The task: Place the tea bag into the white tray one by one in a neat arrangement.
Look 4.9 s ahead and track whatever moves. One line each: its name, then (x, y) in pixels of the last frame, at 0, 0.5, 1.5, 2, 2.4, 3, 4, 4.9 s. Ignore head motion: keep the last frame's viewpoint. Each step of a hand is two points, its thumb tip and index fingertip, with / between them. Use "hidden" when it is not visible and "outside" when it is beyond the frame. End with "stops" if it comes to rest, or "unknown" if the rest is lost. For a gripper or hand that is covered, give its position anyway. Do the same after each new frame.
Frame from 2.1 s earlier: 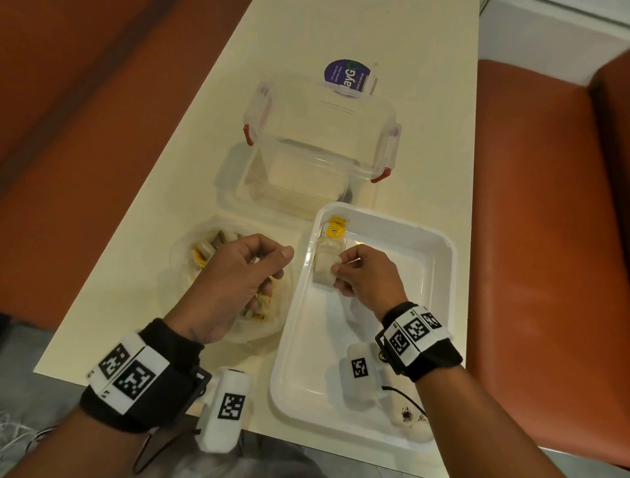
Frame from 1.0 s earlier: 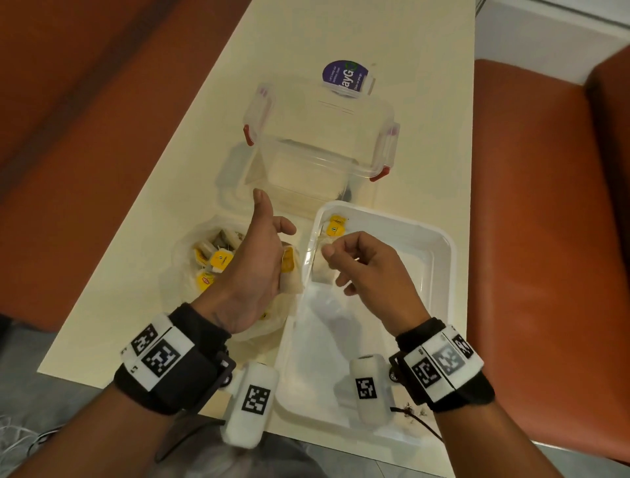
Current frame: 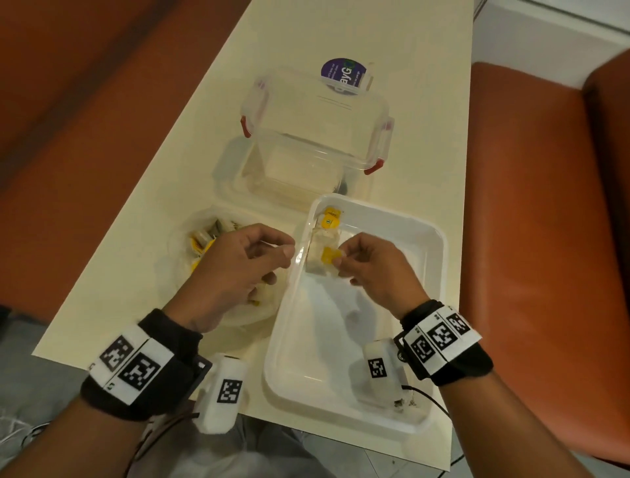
handful of tea bags: hidden hidden hidden hidden (225, 256) (255, 302) (239, 252) (271, 254)
left hand: (291, 246)/(294, 244) (272, 247)/(274, 248) (238, 287)/(251, 263) (261, 286)/(261, 273) (231, 251)/(229, 240) (257, 304)/(270, 289) (246, 244)/(228, 243) (284, 237)/(300, 227)
right hand: (333, 259)/(339, 258) (322, 265)/(328, 267) (281, 286)/(280, 273) (263, 304)/(269, 306) (265, 300)/(272, 305) (259, 306)/(262, 308) (270, 258)/(279, 242) (334, 248)/(315, 243)

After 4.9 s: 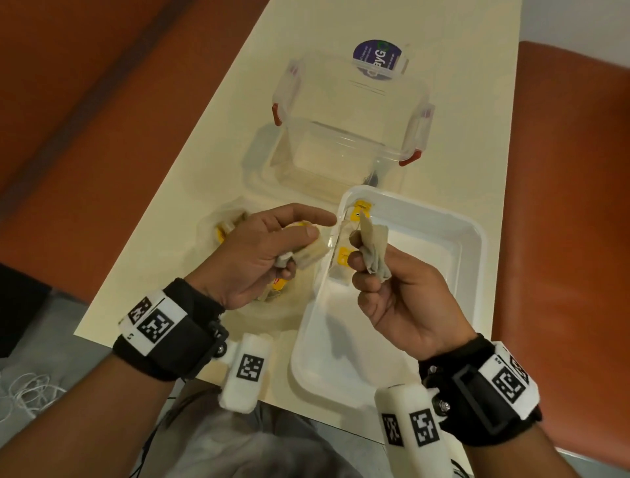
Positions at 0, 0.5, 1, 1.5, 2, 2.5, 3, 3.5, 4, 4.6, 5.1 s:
handful of tea bags: (303, 248) (333, 257) (319, 257) (287, 245) (263, 267) (273, 289) (290, 308) (298, 280) (275, 278) (284, 280) (284, 287)
white tea bag: (374, 248) (365, 261) (346, 265) (360, 268) (343, 284) (343, 276) (341, 274) stops
white tea bag: hidden hidden hidden hidden hidden hidden hidden (326, 287) (336, 308) (336, 289) (337, 285)
left hand: (317, 230)/(333, 221) (362, 246)/(362, 257) (333, 241)/(339, 256) (309, 224)/(315, 242) (288, 249)/(278, 271) (301, 272)/(297, 282) (315, 289)/(309, 301) (328, 273)/(325, 280) (304, 258)/(292, 275) (305, 274)/(306, 275) (324, 294)/(316, 292)
right hand: (368, 244)/(350, 238) (365, 257)/(335, 263) (360, 272)/(339, 266) (367, 271)/(361, 274) (347, 288)/(349, 293) (348, 280)/(354, 275) (345, 281)/(360, 274) (343, 268)/(345, 277) (343, 300)/(343, 297) (346, 283)/(353, 275) (345, 266)/(356, 270)

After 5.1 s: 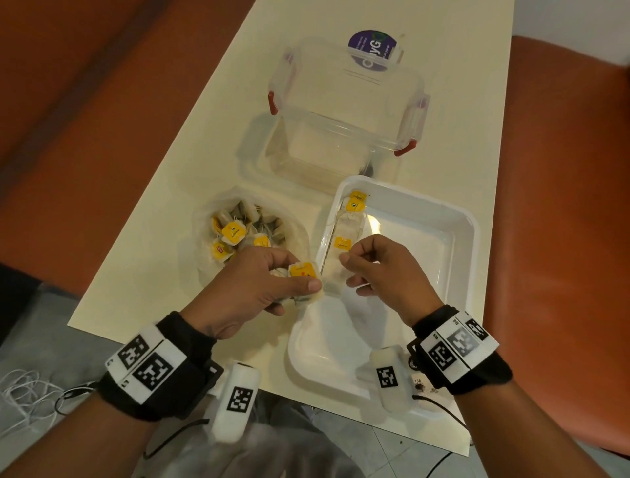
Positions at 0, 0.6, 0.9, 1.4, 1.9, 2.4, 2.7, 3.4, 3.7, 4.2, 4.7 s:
handful of tea bags: (282, 275) (295, 291) (270, 280) (270, 280) (292, 269) (308, 294) (305, 277) (297, 271) (307, 281) (306, 296) (287, 307)
tea bag with yellow tag: (303, 274) (329, 280) (331, 310) (331, 289) (331, 285) stops
tea bag with yellow tag: hidden hidden hidden hidden hidden (325, 274) (347, 272) (335, 267) (349, 286) (343, 289) (338, 298)
left hand: (321, 281)/(313, 279) (334, 303)/(326, 302) (311, 298)/(304, 273) (307, 273)/(297, 276) (305, 286)/(312, 250) (330, 255)/(336, 252) (317, 237)/(331, 251) (331, 261)/(326, 273) (351, 275)/(339, 283) (353, 307)/(334, 305) (336, 327)/(315, 323)
right hand: (341, 255)/(351, 259) (337, 273)/(339, 272) (335, 308)/(339, 302) (336, 285)/(344, 278) (335, 280)/(353, 275) (317, 287)/(326, 270) (347, 283)/(344, 270) (360, 297)/(361, 274) (336, 280)/(339, 275) (352, 284)/(352, 278) (347, 297)/(356, 297)

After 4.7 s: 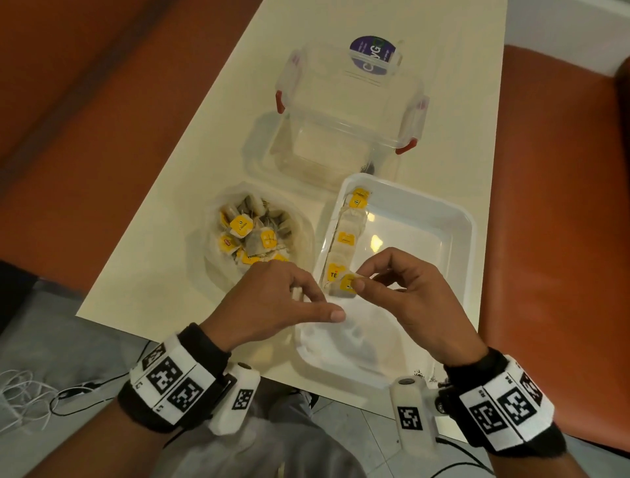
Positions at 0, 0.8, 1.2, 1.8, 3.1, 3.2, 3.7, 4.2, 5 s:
handful of tea bags: (297, 293) (259, 272) hidden hidden hidden hidden hidden hidden hidden
tea bag with yellow tag: (345, 285) (332, 289) (334, 293) (334, 292) hidden hidden (332, 298) hidden hidden
tea bag with yellow tag: hidden hidden hidden hidden (354, 298) (358, 293) (348, 320) (331, 304) (330, 300)
left hand: (345, 311)/(324, 309) (293, 266)/(286, 278) (314, 308)/(298, 314) (314, 308)/(298, 311) (353, 291)/(345, 283) (350, 302)/(339, 286) (347, 330)/(343, 293) (279, 291)/(274, 273) (290, 290)/(283, 278)
right hand: (354, 284)/(363, 283) (338, 285)/(345, 281) (339, 291)/(343, 286) (341, 302)/(360, 283) (362, 304)/(363, 284) (367, 296)/(366, 285) (352, 321)/(351, 289) (334, 309)/(335, 288) (340, 301)/(348, 288)

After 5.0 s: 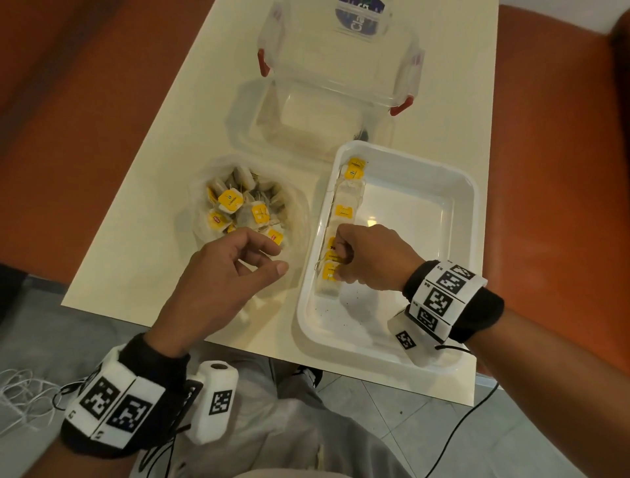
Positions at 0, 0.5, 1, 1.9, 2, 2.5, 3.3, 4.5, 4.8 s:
handful of tea bags: hidden hidden hidden (232, 203) (229, 202) (245, 168) (231, 158) (301, 222) (240, 224)
tea bag with yellow tag: hidden hidden hidden hidden hidden hidden (341, 148) (363, 254) (324, 308)
left hand: (286, 263)/(278, 251) (268, 241)/(287, 223) (263, 233)/(264, 220) (214, 202)/(225, 178) (220, 193)/(225, 180) (235, 155)/(243, 133) (241, 154)/(252, 125) (363, 245)/(350, 230) (293, 200)/(272, 221)
right hand: (339, 274)/(347, 260) (305, 257)/(301, 241) (269, 290)/(294, 272) (270, 288)/(279, 266) (270, 286)/(276, 263) (259, 216)/(277, 155) (346, 168)/(333, 144) (371, 255)/(372, 252) (333, 306)/(329, 300)

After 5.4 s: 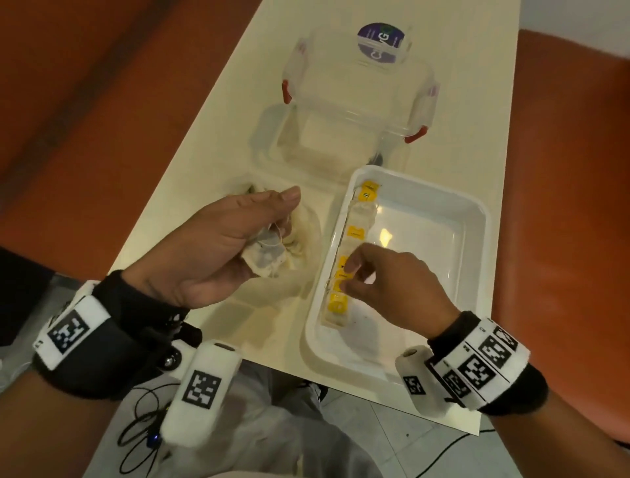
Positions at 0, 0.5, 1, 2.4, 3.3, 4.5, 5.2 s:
handful of tea bags: (268, 251) (260, 207) (263, 217) (337, 278) (324, 291) (278, 255) (347, 249)
tea bag with yellow tag: hidden (348, 225) (398, 214) (385, 267) (351, 316) (330, 315) (342, 315)
left hand: (303, 194)/(289, 223) (286, 158)/(274, 167) (276, 185)/(274, 179) (372, 254)/(366, 266) (357, 314)/(348, 312) (320, 261)/(305, 271) (367, 229)/(368, 222)
right hand: (339, 285)/(347, 273) (331, 244)/(321, 244) (403, 222)/(383, 237) (394, 267)/(375, 259) (347, 323)/(352, 315) (333, 313)/(347, 295) (376, 247)/(373, 256)

